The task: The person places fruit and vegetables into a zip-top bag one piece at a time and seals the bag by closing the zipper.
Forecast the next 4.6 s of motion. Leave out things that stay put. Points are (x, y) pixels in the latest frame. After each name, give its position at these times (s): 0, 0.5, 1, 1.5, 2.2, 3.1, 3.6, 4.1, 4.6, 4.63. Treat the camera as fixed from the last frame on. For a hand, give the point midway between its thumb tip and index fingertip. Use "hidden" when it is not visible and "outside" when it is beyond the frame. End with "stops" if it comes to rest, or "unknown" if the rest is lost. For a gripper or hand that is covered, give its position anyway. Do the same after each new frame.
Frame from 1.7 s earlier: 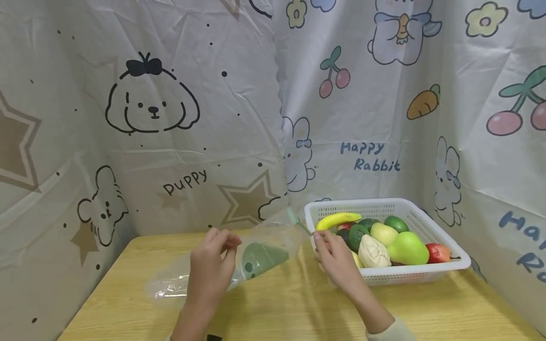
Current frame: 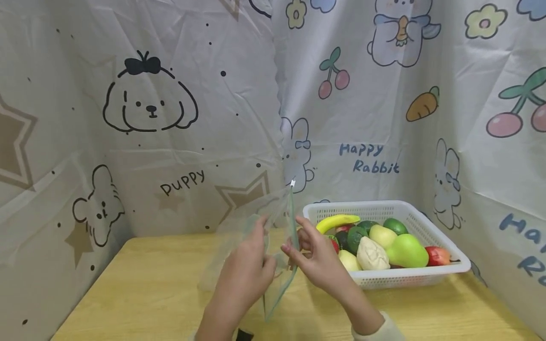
clear zip-top bag: (252, 251) (244, 252) (248, 247) (246, 245) (229, 260) (231, 257) (245, 254) (249, 254) stops
white cabbage: (372, 255) (372, 255) (372, 255) (372, 255) (372, 255) (363, 252) (297, 230) (291, 250) hidden hidden
left hand: (262, 232) (248, 235) (256, 237) (255, 226) (245, 223) (233, 210) (239, 211) stops
right hand: (281, 227) (285, 235) (282, 238) (278, 241) (300, 231) (345, 245) (297, 224) (283, 243) (286, 239) (286, 239)

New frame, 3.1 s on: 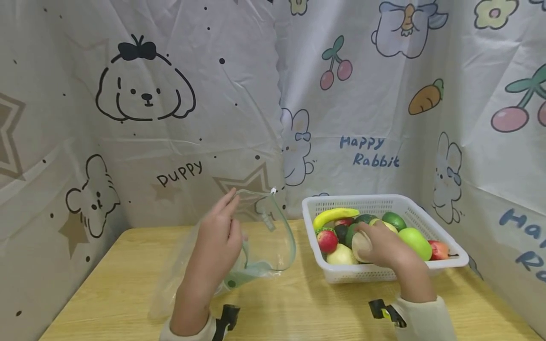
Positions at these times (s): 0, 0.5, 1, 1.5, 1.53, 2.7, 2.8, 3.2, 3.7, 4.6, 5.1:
clear zip-top bag: (230, 251) (245, 249) (249, 249) stops
white cabbage: (363, 246) (299, 225) (293, 246) hidden hidden hidden hidden hidden hidden hidden hidden
green pear: (415, 243) (415, 243) (415, 243) (415, 243) (415, 243) hidden hidden (401, 245) (399, 245) (383, 219) (325, 212)
right hand: (345, 239) (298, 218) (284, 238) (286, 234) (286, 234) (339, 213) (352, 209) (385, 230) (384, 238) (372, 213) (320, 209)

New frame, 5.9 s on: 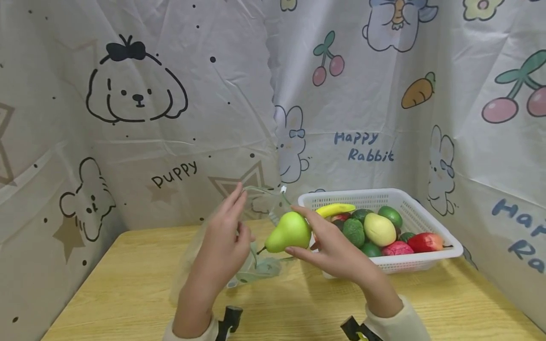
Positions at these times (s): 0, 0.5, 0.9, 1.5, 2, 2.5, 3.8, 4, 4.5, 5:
green pear: (289, 233) (286, 242) (278, 246) hidden hidden hidden hidden hidden hidden hidden
pale yellow round pear: (338, 252) (338, 252) (338, 252) (338, 252) (338, 252) (338, 252) (329, 248) (330, 249) (330, 247) (335, 232)
right hand: (283, 226) (277, 235) (280, 237) (280, 240) (281, 237) (329, 205) (316, 246) (316, 246) (315, 245) (319, 221)

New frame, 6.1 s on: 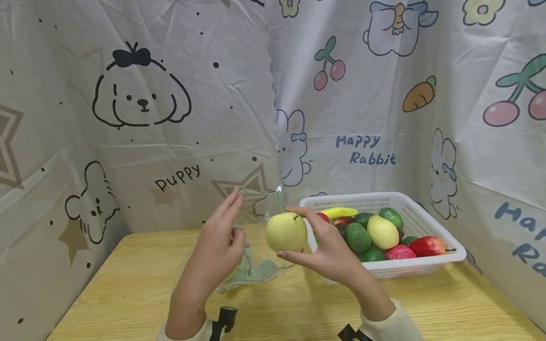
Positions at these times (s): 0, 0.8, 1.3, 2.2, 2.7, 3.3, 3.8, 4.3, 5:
pale yellow round pear: (286, 234) (286, 242) (231, 278) (229, 284) stops
pale yellow oval fruit: (382, 232) (382, 232) (382, 232) (382, 232) (382, 232) (377, 229) (378, 229) (374, 226) (318, 206)
right hand: (277, 230) (274, 237) (283, 235) (279, 238) (327, 205) (361, 232) (360, 228) (356, 220) (311, 206)

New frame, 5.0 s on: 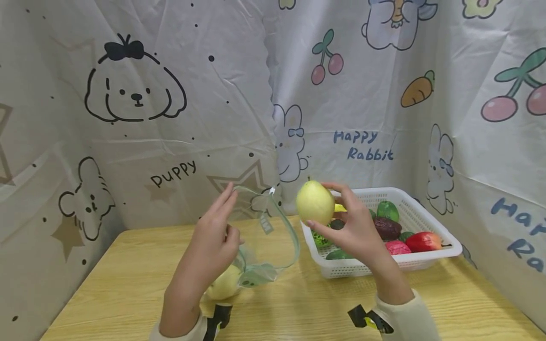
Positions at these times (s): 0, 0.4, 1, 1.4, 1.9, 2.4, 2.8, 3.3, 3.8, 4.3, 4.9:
clear zip-top bag: (243, 252) (243, 252) (243, 253) (241, 253) (240, 253) (240, 253) (242, 255) (241, 256) (231, 245) (226, 243) (234, 244)
pale yellow round pear: (224, 281) (224, 281) (225, 282) (222, 281) (222, 282) (221, 282) (219, 285) (215, 285) (211, 282) (201, 271) hidden
pale yellow oval fruit: (315, 204) (284, 224) (278, 242) (279, 238) (277, 239) (277, 239) (250, 265) (247, 264) (239, 255) (212, 281) (216, 280)
left hand: (230, 207) (231, 206) (230, 207) (226, 208) (224, 207) (224, 207) (226, 207) (224, 206) (208, 201) (202, 203) (213, 204)
right hand: (308, 203) (279, 222) (268, 239) (269, 235) (269, 235) (268, 235) (277, 228) (275, 234) (263, 218) (260, 209) (309, 214)

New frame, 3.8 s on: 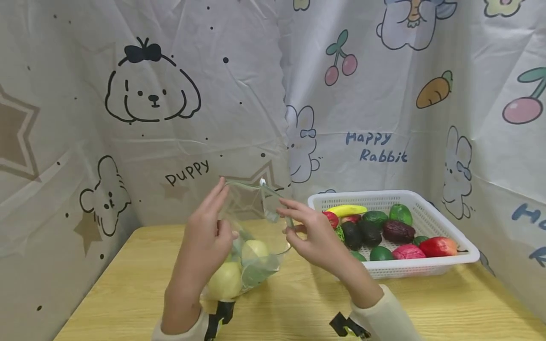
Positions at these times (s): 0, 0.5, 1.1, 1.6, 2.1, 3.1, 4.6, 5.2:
green pear: hidden (240, 246) (245, 247) (248, 247) stops
pale yellow round pear: (224, 280) (215, 269) hidden hidden hidden hidden hidden hidden
pale yellow oval fruit: (254, 255) (232, 279) (233, 280) (236, 279) stops
dark green lime: (357, 257) (357, 257) (357, 257) (357, 257) (341, 248) (325, 205) (290, 235) (269, 248)
left hand: (222, 201) (216, 203) (227, 203) (229, 204) (230, 203) (233, 203) (237, 204) (237, 205)
right hand: (275, 219) (272, 210) (321, 216) (335, 250) (328, 249) (316, 206) (285, 232) (284, 234)

